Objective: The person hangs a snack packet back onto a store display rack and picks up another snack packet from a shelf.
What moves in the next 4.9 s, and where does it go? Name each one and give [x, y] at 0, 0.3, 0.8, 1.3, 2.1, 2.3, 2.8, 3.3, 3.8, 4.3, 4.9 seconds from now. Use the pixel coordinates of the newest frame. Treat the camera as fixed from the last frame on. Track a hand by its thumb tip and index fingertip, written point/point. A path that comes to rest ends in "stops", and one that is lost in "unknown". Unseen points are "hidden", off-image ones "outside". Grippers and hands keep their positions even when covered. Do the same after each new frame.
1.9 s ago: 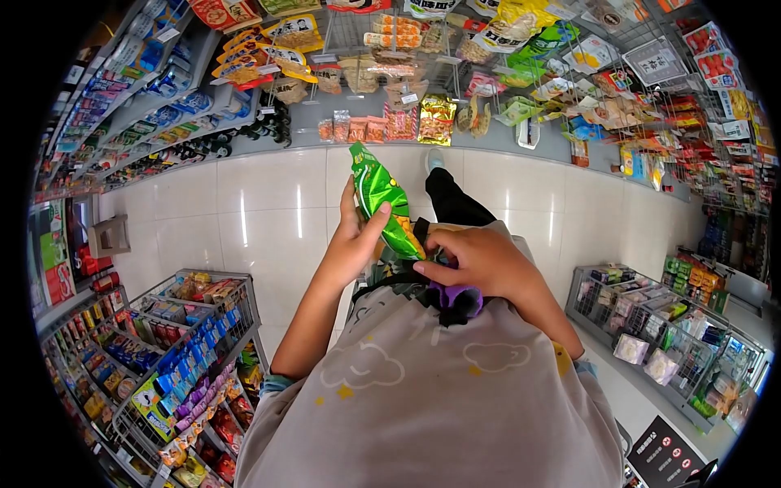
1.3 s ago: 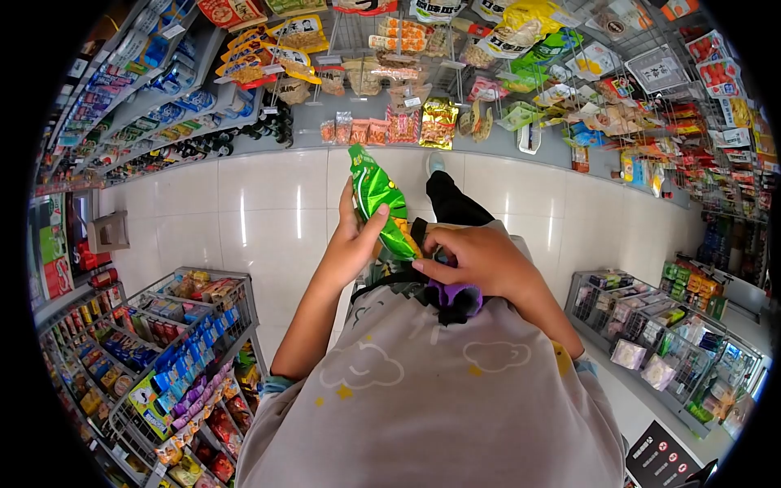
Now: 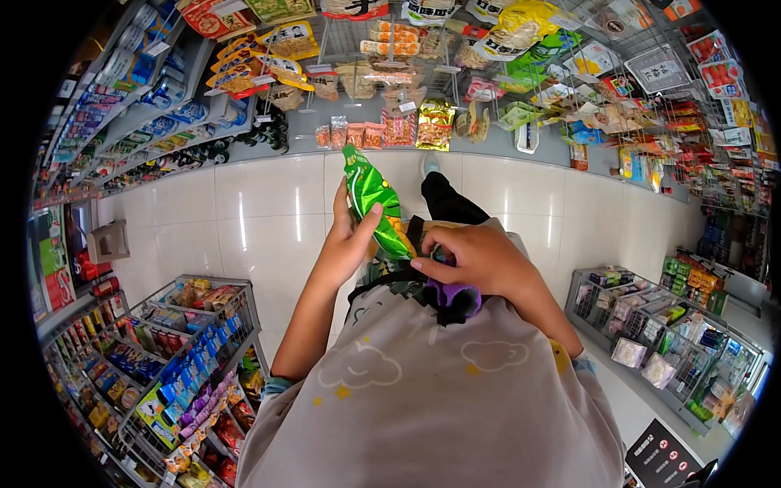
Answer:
green and yellow snack packet: [377, 204] [377, 201] [376, 197] [378, 193] [382, 185] [382, 184] [384, 185] [398, 185] [442, 183] [486, 191] [468, 192]
purple and black cloth: hidden [454, 296] [456, 289] [460, 282] [458, 275] [458, 273] [459, 275] [477, 278] [521, 272] [555, 275] [549, 275]

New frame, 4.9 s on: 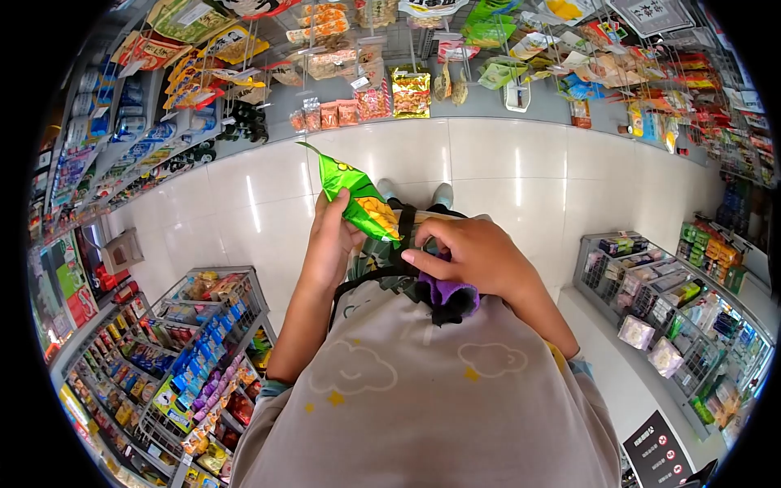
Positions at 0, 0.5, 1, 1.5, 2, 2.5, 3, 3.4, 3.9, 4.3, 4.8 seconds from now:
green and yellow snack packet: [355, 196] [299, 219] [275, 232] [269, 236] [273, 241] [289, 242] [338, 226] [364, 246] [368, 234] [390, 193] [375, 180]
purple and black cloth: [449, 296] [381, 313] [355, 321] [347, 324] [355, 329] [385, 321] [488, 274] [499, 227] [456, 172] [438, 184] [403, 187]
left hand: [341, 189]/[356, 185] [282, 216]/[299, 208] [259, 230]/[274, 221] [251, 235]/[267, 223] [256, 240]/[271, 228] [272, 241]/[287, 229] [317, 230]/[338, 203] [337, 255]/[356, 221] [361, 229]/[367, 226] [386, 188]/[388, 190] [365, 182]/[375, 177]
right hand: [412, 260]/[434, 250] [344, 277]/[368, 267] [324, 284]/[339, 274] [312, 288]/[334, 278] [320, 295]/[342, 283] [347, 292]/[369, 281] [481, 259]/[474, 242] [512, 243]/[493, 224] [450, 164]/[453, 169] [436, 180]/[444, 178] [413, 191]/[415, 189]

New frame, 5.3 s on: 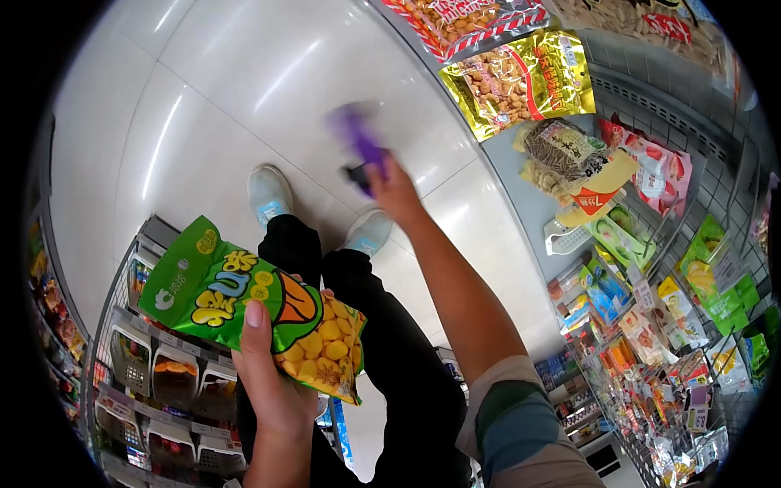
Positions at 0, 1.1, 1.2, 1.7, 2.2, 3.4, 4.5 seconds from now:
green and yellow snack packet: [260, 307] [288, 302] [286, 299] [284, 293] [278, 283] hidden hidden
purple and black cloth: [359, 146] [335, 236] [328, 235] [324, 231] [318, 225] hidden hidden
left hand: [237, 304]/[279, 276] [295, 302]/[306, 275] [299, 298]/[304, 273] [301, 289]/[294, 262] [294, 277]/[295, 252] unknown
right hand: [371, 167]/[377, 156] [350, 234]/[342, 222] [346, 235]/[334, 221] [332, 236]/[322, 227] [320, 231]/[312, 232] unknown

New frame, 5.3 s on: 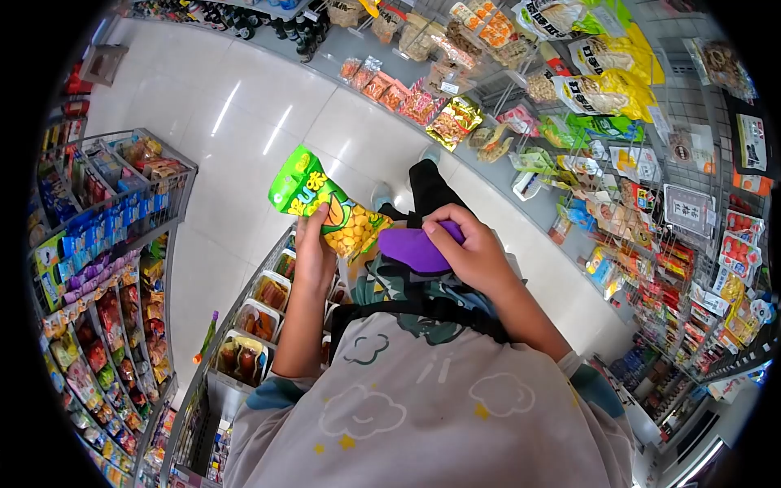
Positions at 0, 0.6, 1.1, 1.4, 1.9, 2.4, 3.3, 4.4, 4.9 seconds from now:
green and yellow snack packet: [327, 207] [331, 206] [329, 212] [331, 210] [347, 199] [348, 199] [336, 208] [397, 201] [466, 252]
purple and black cloth: [417, 248] [422, 251] [422, 253] [425, 255] [442, 254] [444, 251] [436, 250] [469, 285] [497, 325]
left hand: [318, 206]/[327, 197] [324, 205]/[332, 196] [325, 212]/[326, 201] [329, 210]/[331, 199] [346, 199]/[345, 186] [348, 199]/[347, 186] [332, 207]/[337, 199] [389, 192]/[397, 186] [465, 249]/[469, 225]
right hand: [428, 229]/[432, 226] [435, 232]/[437, 230] [433, 234]/[434, 233] [437, 237]/[437, 235] [457, 239]/[456, 237] [461, 234]/[458, 234] [452, 236]/[450, 235] [483, 269]/[478, 279] [508, 320]/[503, 312]

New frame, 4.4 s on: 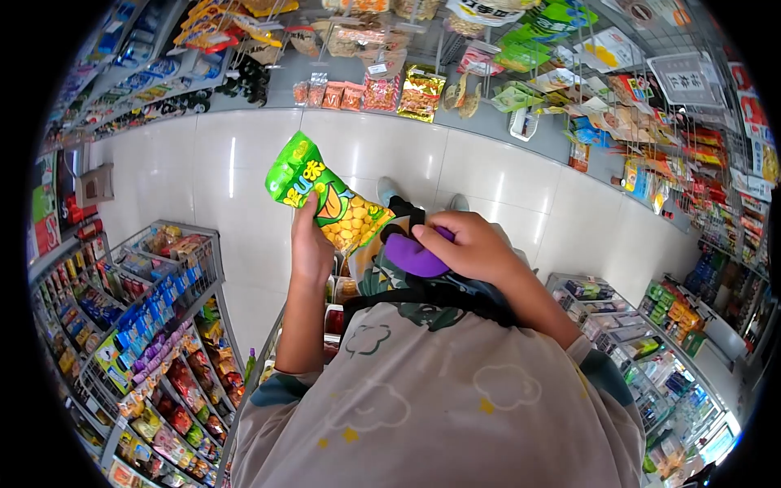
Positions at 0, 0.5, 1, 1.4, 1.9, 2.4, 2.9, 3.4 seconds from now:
green and yellow snack packet: [327, 198] [385, 221] [448, 253] [508, 260] [538, 279] [558, 287] [566, 304] [551, 312]
purple and black cloth: [415, 253] [462, 288] [511, 296] [541, 304] [565, 319] [580, 322] [593, 344] [570, 352]
left hand: [310, 194]/[325, 185] [365, 220]/[380, 193] [436, 257]/[421, 218] [510, 278]/[489, 236] [524, 290]/[504, 257] [542, 292]/[527, 269] [540, 314]/[529, 295] [536, 340]/[518, 314]
right hand: [418, 232]/[430, 243] [466, 279]/[472, 270] [516, 285]/[503, 262] [540, 311]/[527, 298] [567, 316]/[558, 307] [583, 317]/[578, 309] [596, 333]/[597, 324] [574, 337]/[577, 326]

